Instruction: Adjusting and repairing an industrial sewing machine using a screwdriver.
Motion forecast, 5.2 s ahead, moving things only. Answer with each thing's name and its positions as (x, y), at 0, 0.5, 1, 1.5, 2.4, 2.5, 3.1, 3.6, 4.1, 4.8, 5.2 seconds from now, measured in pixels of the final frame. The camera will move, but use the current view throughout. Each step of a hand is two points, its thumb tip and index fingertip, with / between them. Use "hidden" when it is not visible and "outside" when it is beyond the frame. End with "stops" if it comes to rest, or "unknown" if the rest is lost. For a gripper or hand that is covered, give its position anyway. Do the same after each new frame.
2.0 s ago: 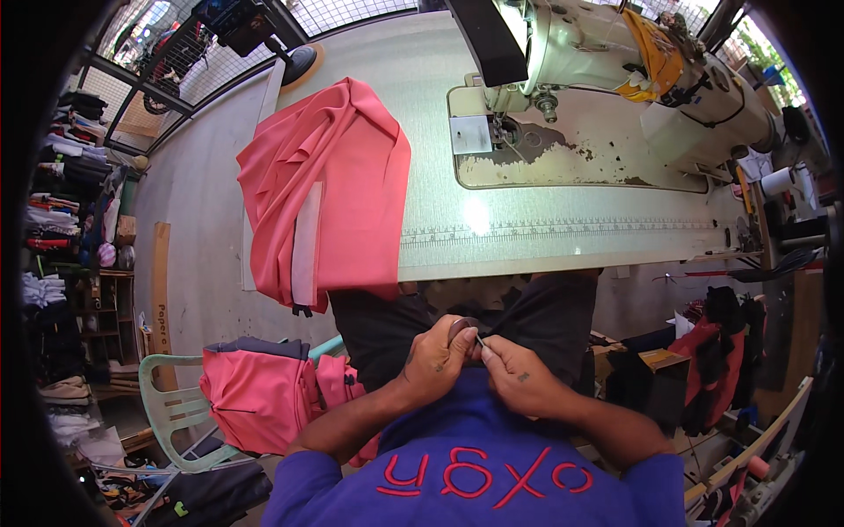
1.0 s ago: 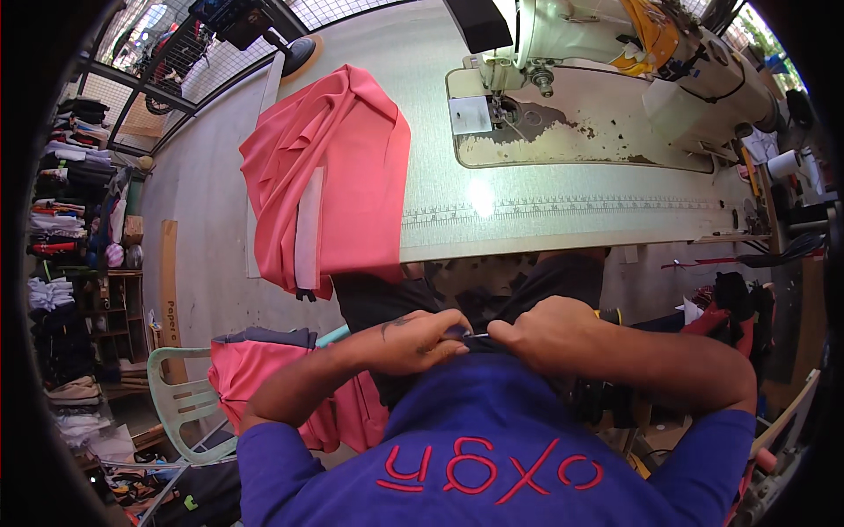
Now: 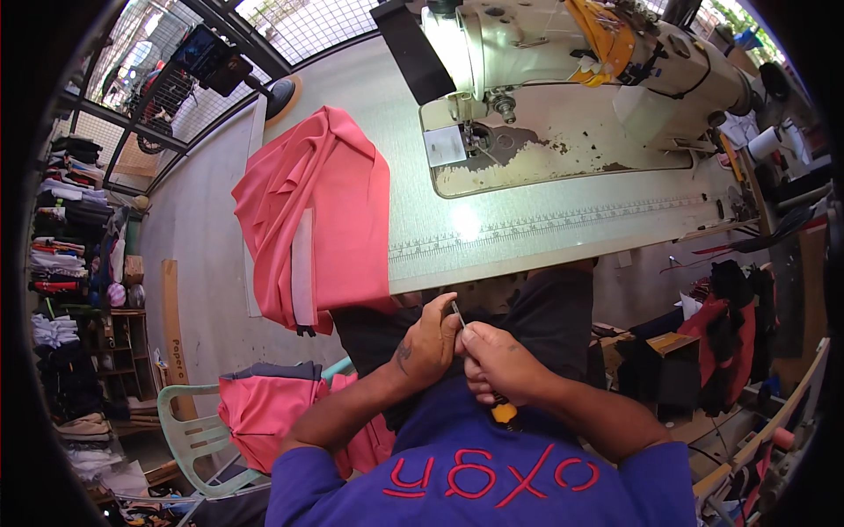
yellow and black screwdriver: (483, 365) (494, 358) (504, 315) (534, 331) (508, 328) (503, 323) (499, 324) (495, 338) (491, 344) (481, 366) (521, 338)
half-round metal needle plate: (455, 311) (449, 305) hidden hidden (457, 328) (453, 324) (464, 323) (459, 313) (450, 315) (449, 318) (454, 338)
left hand: (455, 319)/(453, 296) (450, 318)/(449, 287) (446, 363)/(444, 363) (460, 350)/(450, 359) (444, 310)/(460, 313) (448, 309)/(460, 314) (455, 305)/(466, 320) (457, 313)/(461, 302) (447, 307)/(458, 292) (461, 322)/(460, 299) (467, 349)/(463, 337)
right hand: (464, 333)/(464, 349) (468, 327)/(469, 342) (488, 350)/(491, 334) (508, 353)/(513, 350) (490, 315)/(487, 328) (485, 308)/(481, 318) (481, 321)/(483, 331) (477, 322)/(476, 330) (492, 335)/(481, 339) (472, 354)/(462, 361) (509, 347)/(509, 335)

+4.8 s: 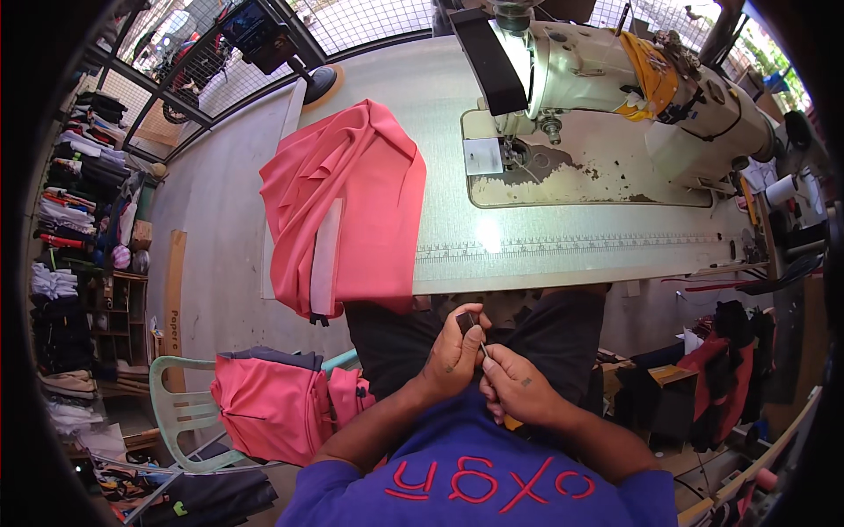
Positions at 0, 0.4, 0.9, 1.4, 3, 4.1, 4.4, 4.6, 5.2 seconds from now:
yellow and black screwdriver: (496, 374) (536, 351) (506, 371) (540, 336) (674, 216) (680, 209) stops
half-round metal needle plate: (467, 324) (469, 345) (467, 329) (462, 356) (475, 339) (446, 283) (503, 254) (536, 252) (597, 320)
left hand: (478, 330)/(479, 308) (480, 357)/(476, 345) (481, 348)/(477, 322) (472, 373)/(465, 351) (488, 342)/(480, 330) (430, 256)/(459, 246) (480, 227)/(510, 224) (528, 213)/(540, 204) (569, 201)/(555, 163)
right hand: (485, 363)/(474, 368) (521, 360)/(522, 348) (490, 358)/(481, 359) (519, 348)/(515, 333) (668, 222)/(668, 213) (579, 155)/(580, 147) (520, 255)/(518, 248) (545, 249)/(546, 250) (603, 315)/(605, 315)

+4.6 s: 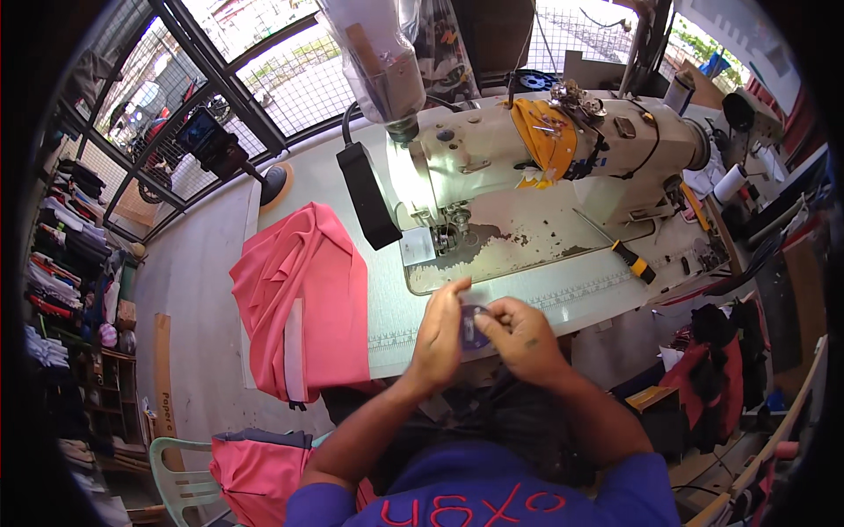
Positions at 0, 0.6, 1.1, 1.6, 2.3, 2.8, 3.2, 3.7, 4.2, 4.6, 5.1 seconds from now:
half-round metal needle plate: (472, 327) (544, 375) (516, 333) (502, 303) (527, 287) (494, 266) (497, 269) (501, 266) (500, 264) (489, 237) (488, 265)
left hand: (458, 295)/(470, 283) (504, 269)/(485, 236) (440, 266)/(427, 262) (426, 256)/(420, 255) (417, 340)/(418, 322) (441, 332)/(444, 315) (448, 326)/(451, 309) (445, 332)/(448, 314) (435, 341)/(436, 322) (473, 413)/(472, 406) (380, 284)/(378, 273)
right hand: (481, 322)/(483, 323) (549, 370)/(552, 368) (527, 336)/(526, 332) (512, 305)/(514, 302) (539, 290)/(542, 291) (515, 279)/(511, 273) (522, 274)/(517, 263) (499, 280)/(524, 256) (506, 263)/(509, 256) (493, 234)/(496, 230) (496, 263)/(497, 253)

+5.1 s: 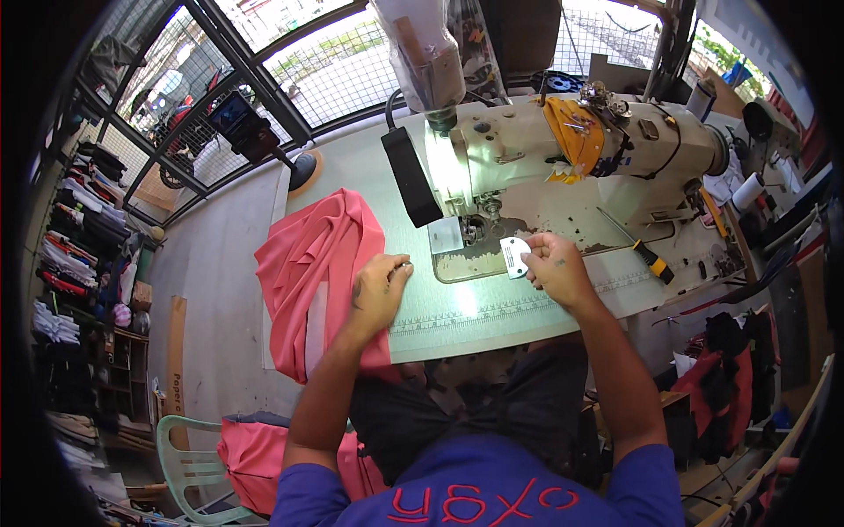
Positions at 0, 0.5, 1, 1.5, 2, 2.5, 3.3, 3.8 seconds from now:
half-round metal needle plate: (516, 257) (518, 251) (519, 247) (509, 242) (504, 233) (480, 229) stops
left hand: (409, 270)/(407, 259) (474, 251)/(460, 244) (457, 254)/(450, 260) (476, 238)/(466, 246) (461, 262)/(454, 266) (464, 295)/(456, 295) (472, 244)/(453, 222) (467, 244)/(453, 222)
right hand: (524, 256)/(525, 247) (524, 251)/(524, 244) (523, 244)/(524, 236) (516, 240)/(518, 231) (509, 229)/(511, 224) (481, 224)/(487, 221) (482, 237)/(500, 232) (579, 222)/(581, 217)

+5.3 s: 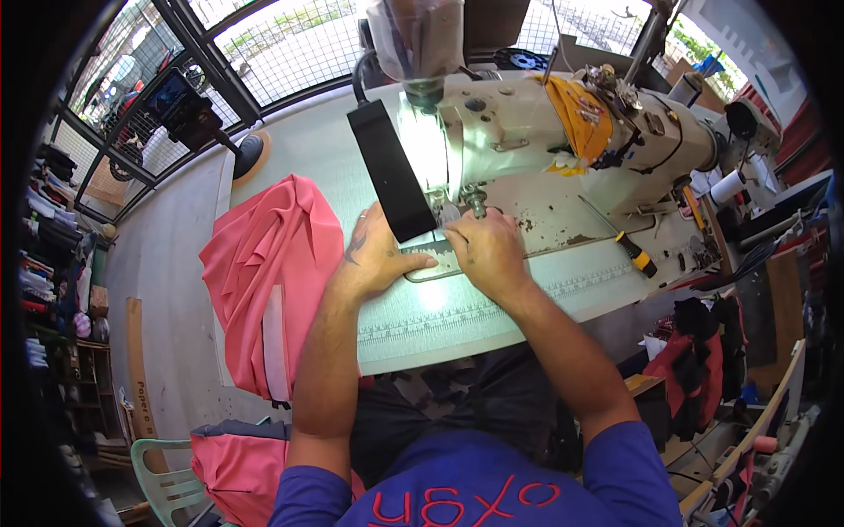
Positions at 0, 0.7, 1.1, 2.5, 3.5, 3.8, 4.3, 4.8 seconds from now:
yellow and black screwdriver: (622, 238) (622, 238) (622, 238) (436, 210) (443, 208) (443, 208) hidden hidden
left hand: (429, 264)/(412, 214) (427, 266)/(410, 219) (428, 264)/(412, 215) (447, 236)/(449, 219) (436, 232)/(445, 227) (440, 232)/(448, 227) (437, 234)/(444, 233) (435, 234)/(440, 233)
right hand: (452, 234)/(453, 230) (446, 236)/(453, 233) (446, 234)/(457, 236) (454, 250)/(440, 233) (463, 237)/(456, 219) (466, 234)/(465, 222) (474, 233)/(473, 218) (482, 230)/(484, 224)

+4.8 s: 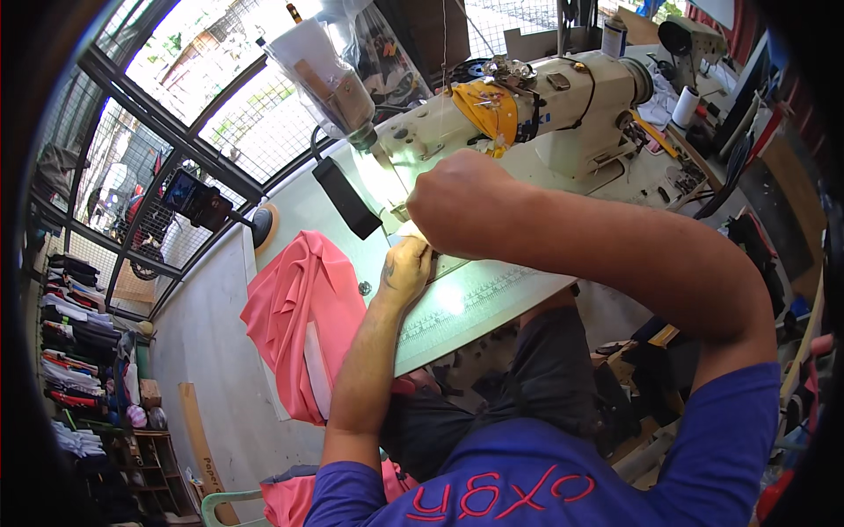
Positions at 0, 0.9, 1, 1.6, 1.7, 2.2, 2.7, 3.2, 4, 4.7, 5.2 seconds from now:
yellow and black screwdriver: hidden hidden hidden (519, 198) (508, 199) (500, 197) (521, 209) (352, 347) (348, 190) hidden hidden
left hand: (430, 245)/(433, 243) (436, 241)/(437, 241) (437, 240)/(437, 239) (503, 210)/(503, 196) (498, 210)/(498, 196) (489, 211)/(486, 197) (503, 219)/(502, 205) (362, 344)/(365, 337) (375, 193)/(374, 180) (394, 199)/(391, 186) (383, 198)/(377, 189)
right hand: (445, 223)/(446, 219) (445, 223)/(437, 206) (442, 223)/(434, 205) (554, 188)/(548, 177) (540, 184)/(537, 172) (518, 177)/(522, 168) (556, 174)/(548, 180) (526, 192)/(527, 187) (438, 226)/(438, 222) (425, 213)/(421, 214) (429, 214)/(427, 218)

